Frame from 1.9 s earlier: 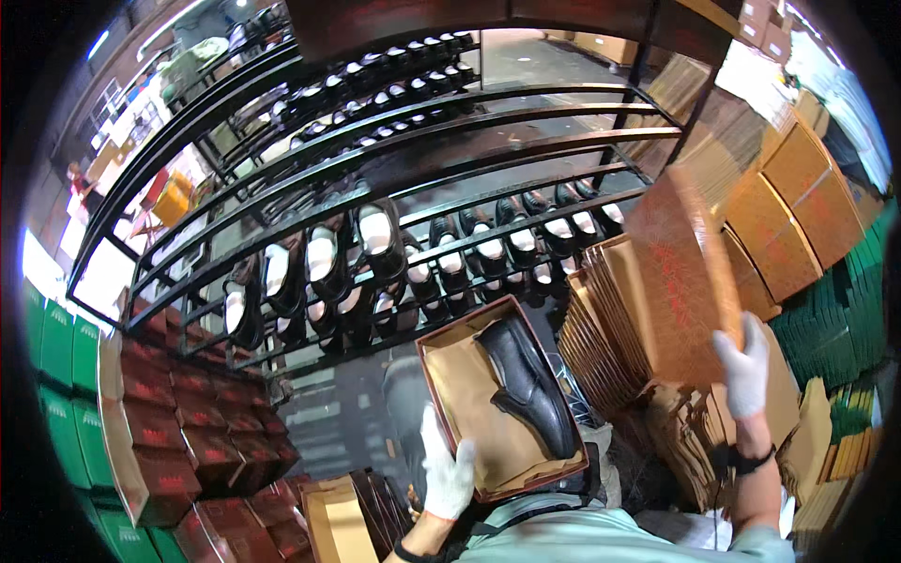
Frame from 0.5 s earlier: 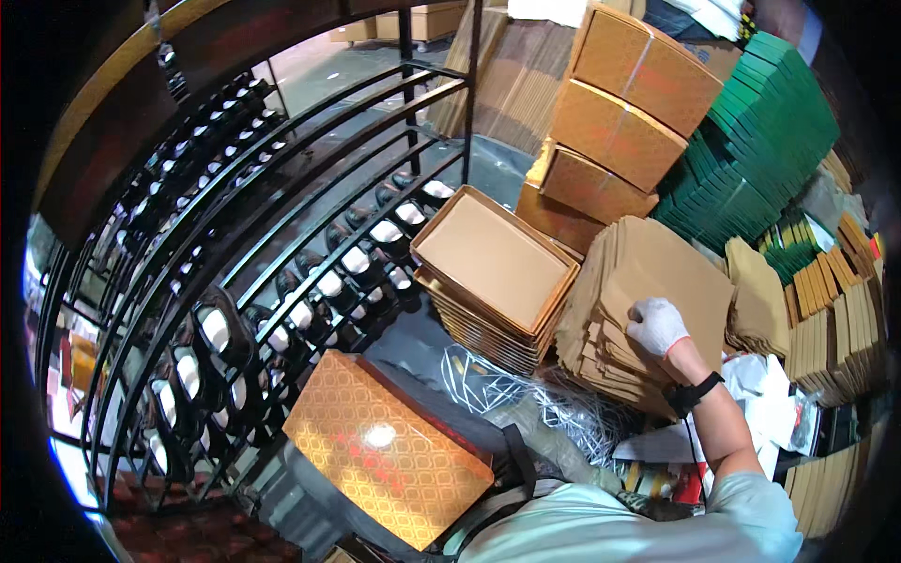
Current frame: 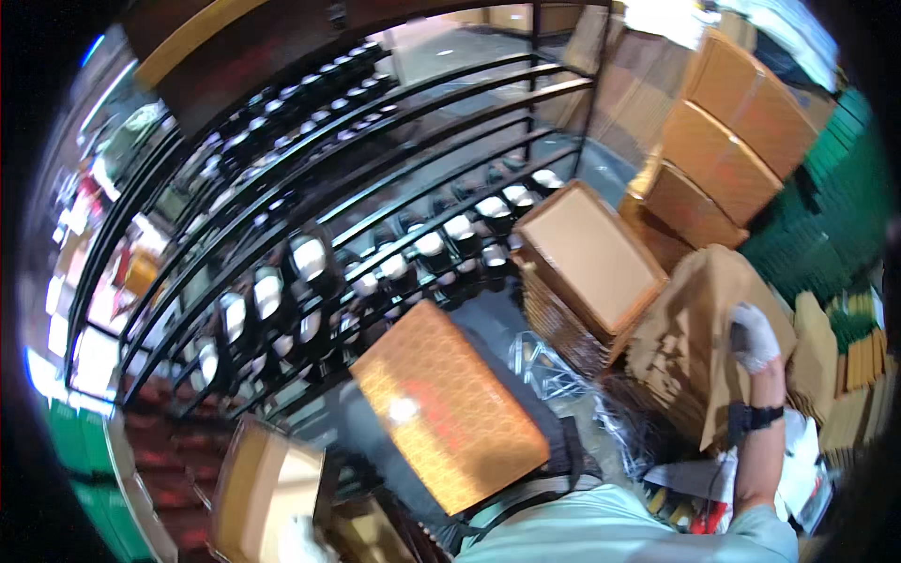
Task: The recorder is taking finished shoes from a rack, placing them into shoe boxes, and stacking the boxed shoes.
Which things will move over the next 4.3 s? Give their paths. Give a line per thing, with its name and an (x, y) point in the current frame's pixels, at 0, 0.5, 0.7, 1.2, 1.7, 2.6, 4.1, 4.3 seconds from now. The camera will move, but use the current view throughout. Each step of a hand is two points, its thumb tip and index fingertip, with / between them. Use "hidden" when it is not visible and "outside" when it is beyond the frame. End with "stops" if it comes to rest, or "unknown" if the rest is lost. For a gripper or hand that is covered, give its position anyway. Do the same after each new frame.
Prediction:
dark brown shoe box: (272, 493) (358, 422) (416, 475) hidden hidden (403, 413) (368, 409) (401, 398)
orange patterned box lid: (591, 256) (591, 256) (591, 256) (591, 256) (591, 256) (591, 256) (619, 219) (577, 201)
brown wrapping paper sheet: (711, 331) (494, 392) (374, 413) (342, 382) (337, 382) (373, 419) (330, 426) (375, 417)
black leather shoe: (270, 298) (270, 298) (270, 298) (288, 295) (358, 247) hidden hidden hidden
black leather shoe: (314, 262) (314, 262) (314, 262) (313, 241) (403, 238) (431, 300) (425, 393) (425, 393)
left hand: (329, 535)/(312, 516) (425, 425)/(409, 365) (371, 427)/(368, 398) (368, 464)/(332, 445) (366, 470)/(338, 450) (465, 417)/(439, 390) (379, 418)/(329, 391) (419, 486)/(369, 460)
right hand: (732, 311)/(728, 313) (451, 339)/(449, 301) (302, 271)/(326, 259) (261, 295)/(278, 277) (361, 238)/(375, 237) (500, 352)/(472, 269) (618, 267)/(621, 262) (653, 227)/(610, 215)

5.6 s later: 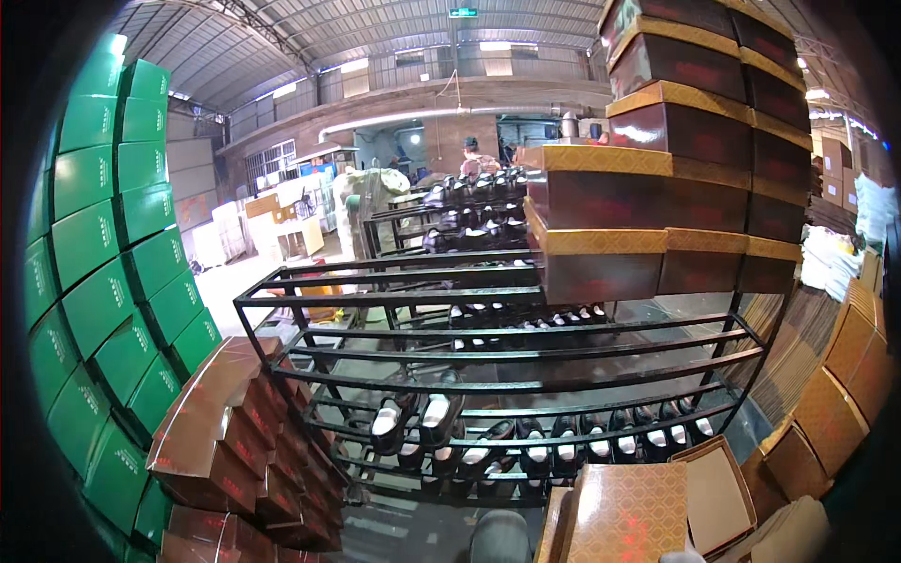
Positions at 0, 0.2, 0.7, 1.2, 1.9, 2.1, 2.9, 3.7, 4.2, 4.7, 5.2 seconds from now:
dark brown shoe box: hidden hidden hidden (634, 325) (585, 116) stops
orange patterned box lid: (555, 528) (553, 525) (536, 529) (571, 416) (589, 83) stops
orange patterned box lid: (626, 514) (626, 513) (599, 519) (630, 370) (576, 19) hidden hidden hidden hidden hidden hidden
black leather shoe: (390, 421) (390, 421) (390, 421) (390, 421) (390, 421) (390, 421) (390, 421) (390, 421) (394, 410) (526, 456) hidden
black leather shoe: (438, 417) (438, 417) (438, 417) (438, 417) (438, 417) (438, 417) (438, 417) (438, 417) (439, 404) (568, 427) (614, 520)
dark brown shoe box: hidden hidden hidden hidden hidden hidden (457, 550) outside outside outside (559, 557)
brown wrapping paper sheet: (788, 532) (788, 532) (788, 532) (784, 537) (780, 541) (779, 542) hidden (552, 551) (569, 506) (522, 552) (552, 554)
left hand: outside/(556, 545) outside/(548, 562) (524, 536)/(515, 516) (521, 235)/(526, 238) (462, 346)/(451, 301) outside outside (517, 555)/(511, 547) outside (464, 547)/(471, 559) outside
right hand: (665, 559)/(659, 528) (665, 562)/(658, 532) outside/(642, 536) (744, 361)/(699, 284) (717, 367)/(710, 340) (776, 523)/(784, 513) (777, 556)/(774, 562) (441, 437)/(458, 420) (388, 413)/(414, 408) (562, 480)/(571, 463) (649, 503)/(644, 471)

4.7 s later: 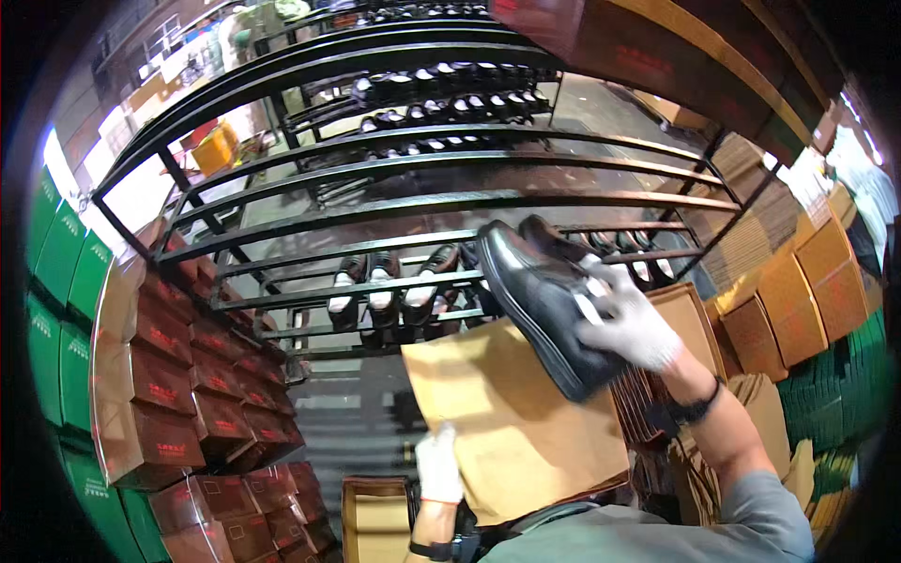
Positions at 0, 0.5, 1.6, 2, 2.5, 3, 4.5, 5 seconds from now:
black leather shoe: (570, 260) (636, 389) (616, 416) hidden hidden hidden hidden hidden
dark brown shoe box: (542, 486) (555, 426) (591, 422) (592, 439) hidden hidden hidden hidden
brown wrapping paper sheet: (514, 419) (542, 412) (578, 433) hidden hidden hidden hidden hidden
orange patterned box lid: (686, 327) (686, 327) (705, 342) (595, 426) (596, 405) (588, 395) hidden hidden
brown wrapping paper sheet: (753, 422) (753, 422) (753, 422) (753, 422) (753, 422) (753, 422) hidden (763, 439)
left hand: (449, 424)/(460, 438) (606, 453)/(597, 442) (574, 413)/(567, 377) (569, 466)/(531, 420) (564, 494)/(531, 442) (561, 386)/(540, 346) unknown
right hand: (575, 336)/(575, 309) (694, 377)/(692, 335) (715, 395)/(721, 376) (629, 445)/(643, 387) (626, 452)/(642, 387) (637, 388)/(631, 336) (780, 329)/(781, 316) (751, 462)/(751, 465)

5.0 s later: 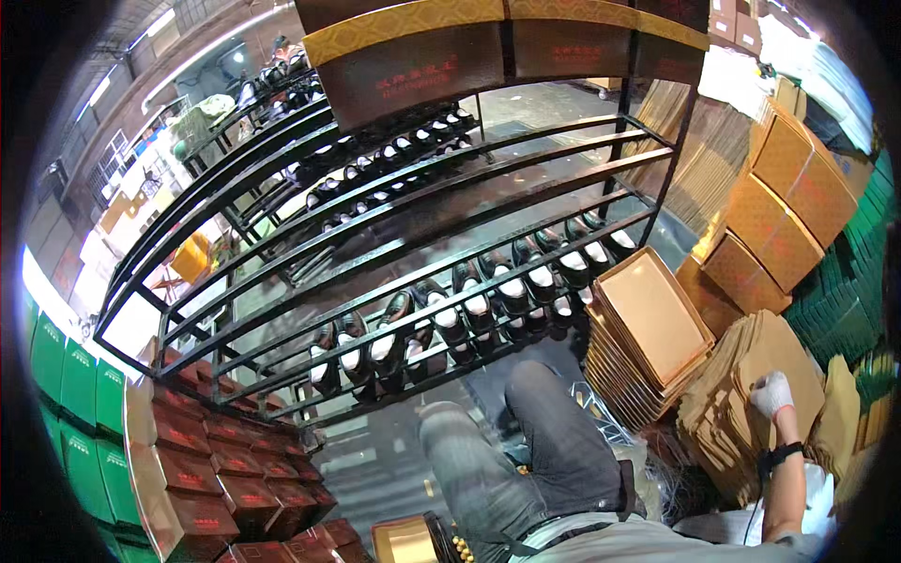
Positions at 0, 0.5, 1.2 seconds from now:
dark brown shoe box: (405, 540) (404, 512) (388, 482)
brown wrapping paper sheet: (767, 373) (732, 397) (775, 391)
left hand: (449, 560)/outside (430, 541)/(415, 536) (416, 486)/(412, 490)
right hand: (766, 398)/(768, 400) (748, 357)/(748, 359) (712, 321)/(724, 295)

